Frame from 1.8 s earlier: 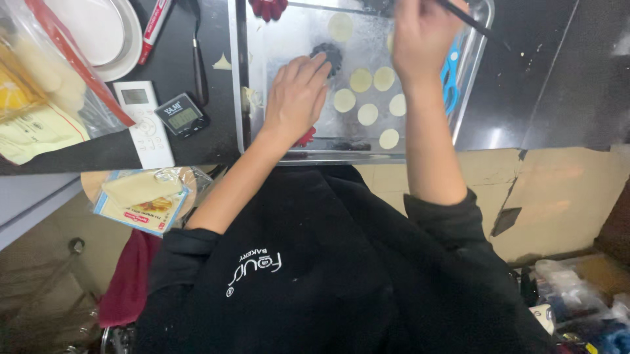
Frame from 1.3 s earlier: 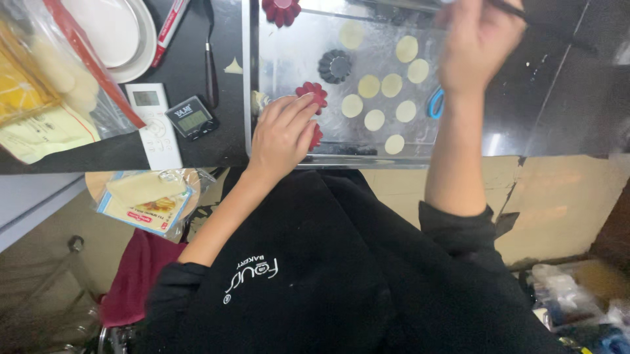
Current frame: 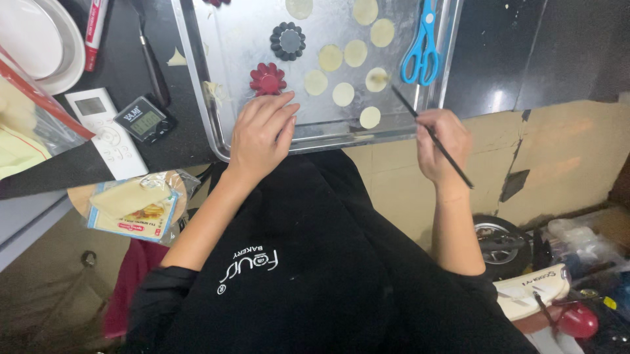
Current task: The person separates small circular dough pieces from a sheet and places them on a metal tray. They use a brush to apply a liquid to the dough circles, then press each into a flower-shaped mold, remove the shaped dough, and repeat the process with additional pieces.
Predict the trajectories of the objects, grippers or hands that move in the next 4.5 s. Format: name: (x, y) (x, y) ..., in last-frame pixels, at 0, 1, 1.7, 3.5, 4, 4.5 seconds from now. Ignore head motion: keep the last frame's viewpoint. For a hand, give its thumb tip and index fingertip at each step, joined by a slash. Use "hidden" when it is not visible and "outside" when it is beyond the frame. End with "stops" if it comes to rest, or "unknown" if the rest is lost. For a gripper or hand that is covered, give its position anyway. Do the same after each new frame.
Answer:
long black-handled brush: (425, 130) (422, 140) (416, 143) hidden (442, 108) (471, 112)
pale dough circle: (370, 118) (370, 118) (370, 118) (301, 92) (385, 88) (388, 75)
left hand: (293, 120)/(295, 107) (290, 121)/(292, 110) (301, 124)/(303, 113) (296, 99)/(302, 96) (359, 103)/(362, 95) (382, 111)/(386, 91)

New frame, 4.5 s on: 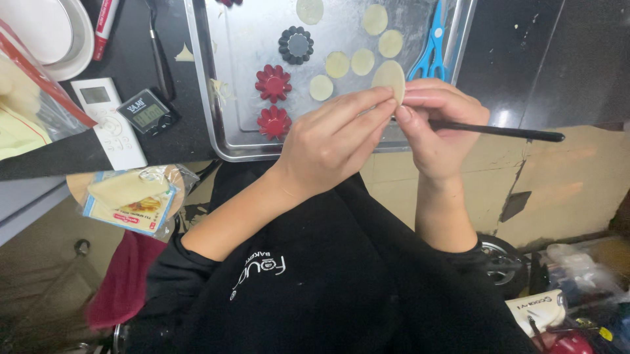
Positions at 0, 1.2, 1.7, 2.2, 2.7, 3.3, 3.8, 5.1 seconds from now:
long black-handled brush: (472, 128) (445, 106) (362, 96) (387, 135) (398, 157) (494, 110) (408, 119) hidden
pale dough circle: (389, 84) (380, 88) (310, 115) stops
thin translucent round sheet: hidden (374, 70) (235, 56) (228, 52) stops
left hand: (383, 121)/(388, 101) (355, 99)/(354, 92) (217, 53)/(213, 52) (225, 58)/(222, 45) (250, 75)/(249, 66) (308, 120)/(311, 115) (296, 117)/(298, 105) unknown
right hand: (397, 108)/(402, 95) (397, 91)/(399, 92) (357, 106)/(359, 104) (404, 129)/(396, 137) (394, 146)/(389, 152) (548, 114)/(495, 111) (417, 107)/(405, 116) unknown

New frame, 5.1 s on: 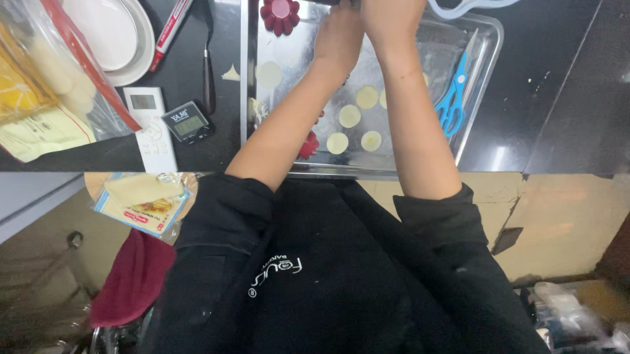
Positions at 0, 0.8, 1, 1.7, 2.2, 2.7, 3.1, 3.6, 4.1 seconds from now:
long black-handled brush: hidden (520, 101) (459, 106) (486, 115) (449, 129) stops
pale dough circle: (365, 58) (365, 58) (365, 58) (365, 58) (381, 49) (342, 69) (349, 66) (356, 89) (352, 106)
dark gray fluted mold: (333, 76) (333, 76) (333, 76) (333, 76) (333, 76) (337, 75) (343, 71) (349, 88) (347, 98)

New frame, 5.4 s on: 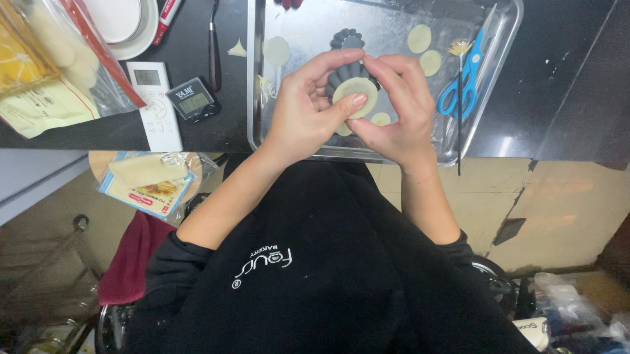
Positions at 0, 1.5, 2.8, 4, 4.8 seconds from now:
pale dough circle: (355, 97) (358, 99) (358, 104) (395, 74) (401, 45)
dark gray fluted mold: (352, 86) (354, 90) (354, 98) (380, 76) (389, 47)
dark gray fluted mold: hidden hidden hidden (335, 78) (350, 44)
left hand: (361, 101)/(362, 55) (343, 84)/(362, 61) (340, 86)/(362, 68) (327, 80)/(337, 59) (366, 25)/(364, 7)
right hand: (352, 110)/(368, 63) (357, 114)/(370, 77) (360, 122)/(375, 87) (367, 102)/(417, 43) (375, 71)/(424, 20)

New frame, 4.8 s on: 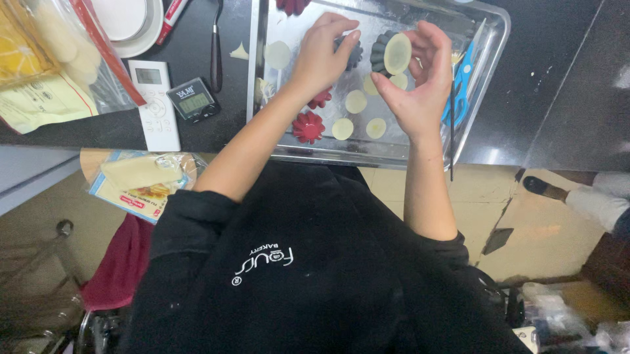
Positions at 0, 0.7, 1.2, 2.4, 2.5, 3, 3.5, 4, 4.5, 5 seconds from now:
pale dough circle: (398, 53) (393, 53) (382, 68) hidden hidden hidden hidden hidden hidden hidden
pale dough circle: (425, 71) (425, 71) (425, 71) (425, 71) (425, 71) (425, 71) (425, 71) (421, 72) (405, 86) (371, 117)
dark gray fluted mold: hidden (364, 55) (332, 70) (370, 154) (371, 155) (368, 170) (316, 135) (315, 110) (343, 111) (357, 112)
left hand: (364, 34)/(362, 17) (346, 49)/(372, 36) (326, 78)/(326, 45) (366, 182)/(365, 151) (363, 181)/(368, 148) (365, 188)/(361, 166) (318, 149)/(313, 139) (315, 121)/(314, 113) (326, 101)/(334, 100) (338, 105)/(350, 113)
right hand: (372, 78)/(420, 30) (368, 82)/(414, 29) (365, 86)/(421, 35) (373, 175)/(388, 146) (373, 176)/(386, 151) (373, 182)/(382, 166) (369, 127)/(375, 108) (415, 73)/(430, 66) (421, 95)/(426, 90) (380, 133)/(374, 125)

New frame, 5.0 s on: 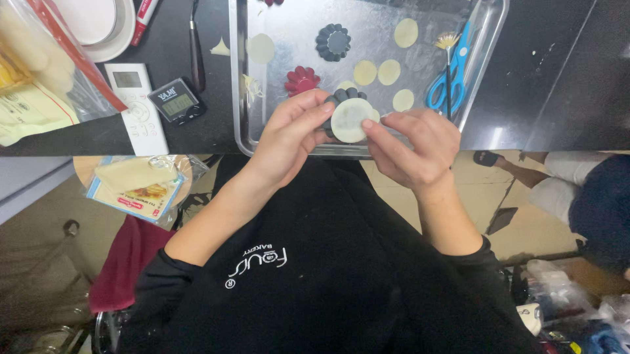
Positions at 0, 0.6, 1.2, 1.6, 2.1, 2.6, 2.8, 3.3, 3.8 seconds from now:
long black-handled brush: (448, 96) (448, 100) (525, 96) (416, 157) (434, 164) (472, 112) (441, 116) (434, 97) (431, 78)
pale dough circle: (353, 120) (332, 112) (307, 95) (282, 85) (272, 80) (275, 91) (286, 93) (305, 93) (314, 102)
dark gray fluted mold: (345, 108) (333, 100) (314, 84) (301, 70) (294, 66) (297, 74) (305, 77) (316, 77) (326, 85)
left hand: (325, 102)/(338, 109) (340, 118)/(333, 100) (280, 81)/(303, 69) (274, 74)/(296, 68) (267, 69)/(291, 65) (305, 96)/(299, 70) (314, 98)/(306, 81) (321, 94)/(318, 81) (331, 106)/(327, 86)
right hand: (370, 129)/(362, 122) (442, 110)/(453, 107) (535, 117)/(553, 95) (434, 178)/(431, 150) (460, 220)/(453, 170) (466, 106)/(466, 99) (438, 117)/(438, 105) (442, 104)/(445, 77) (357, 99)/(356, 57)

